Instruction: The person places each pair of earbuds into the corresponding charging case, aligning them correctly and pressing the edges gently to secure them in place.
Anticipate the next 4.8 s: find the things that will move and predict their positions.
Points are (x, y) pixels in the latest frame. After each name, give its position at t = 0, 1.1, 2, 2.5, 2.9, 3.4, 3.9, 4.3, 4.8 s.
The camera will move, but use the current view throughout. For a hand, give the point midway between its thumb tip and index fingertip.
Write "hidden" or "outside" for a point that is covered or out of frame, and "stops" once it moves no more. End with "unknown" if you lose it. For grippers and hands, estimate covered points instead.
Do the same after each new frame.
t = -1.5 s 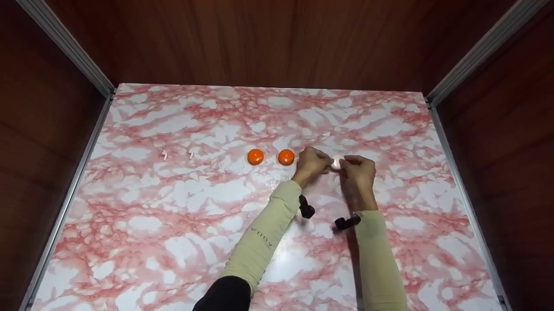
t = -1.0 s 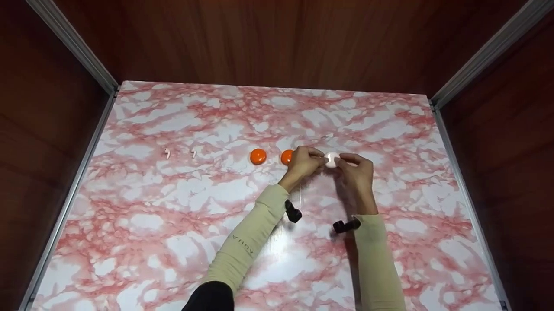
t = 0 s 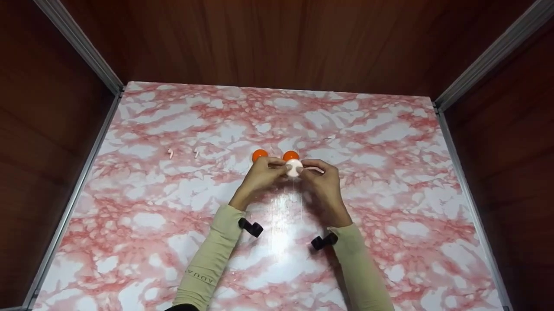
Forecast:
left hand: (295, 164) (291, 162) (286, 163) (286, 164) (278, 159) (256, 149) (219, 143) (191, 143) (176, 147)
right hand: (303, 163) (294, 167) (292, 169) (292, 170) (295, 170) stops

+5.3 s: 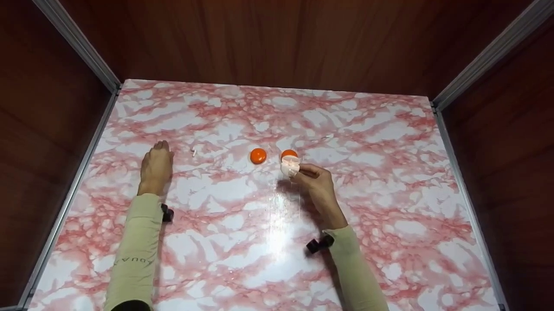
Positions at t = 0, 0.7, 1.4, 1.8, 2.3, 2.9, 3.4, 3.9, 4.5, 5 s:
pale pink earbud: hidden hidden hidden (199, 130) (242, 133) (272, 143) (278, 150) (281, 156) stops
left hand: (175, 147) (171, 151) (185, 136) (207, 122) (244, 124) (275, 134) (282, 142) (286, 147) (285, 150) (286, 152)

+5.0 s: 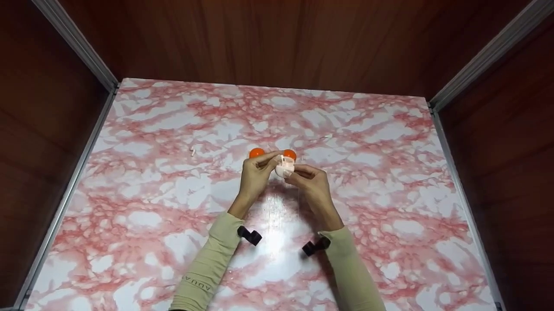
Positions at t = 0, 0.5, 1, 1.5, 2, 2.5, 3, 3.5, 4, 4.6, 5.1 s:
left hand: (286, 152) (286, 155) (277, 151) (236, 146) (201, 146) (199, 148) (199, 148) (196, 144) (196, 145) (199, 147) (203, 144)

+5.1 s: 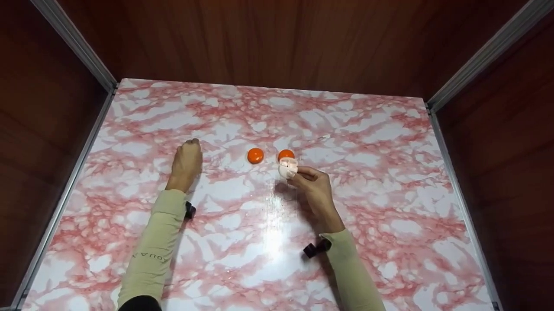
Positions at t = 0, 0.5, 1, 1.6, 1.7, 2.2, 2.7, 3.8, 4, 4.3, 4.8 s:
pale pink earbud: hidden (212, 143) (231, 142) (251, 144) (255, 145) (275, 155) (285, 161) (289, 166) (289, 166) (288, 166) hidden
left hand: (201, 144) (220, 139) (238, 138) (257, 137) (261, 139) (280, 148) (289, 154) (294, 159) (293, 162) (293, 163) (288, 154)

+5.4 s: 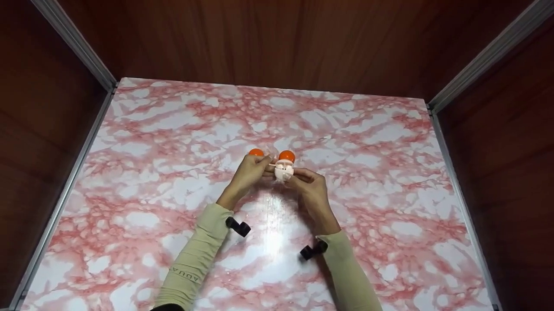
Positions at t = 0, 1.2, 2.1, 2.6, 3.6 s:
pale pink charging case: (284, 171) (288, 172) (305, 165) (312, 159) hidden
left hand: (281, 157) (291, 161) (306, 156) (316, 158) unknown
right hand: (291, 170) (294, 170) (312, 162) (321, 156) unknown

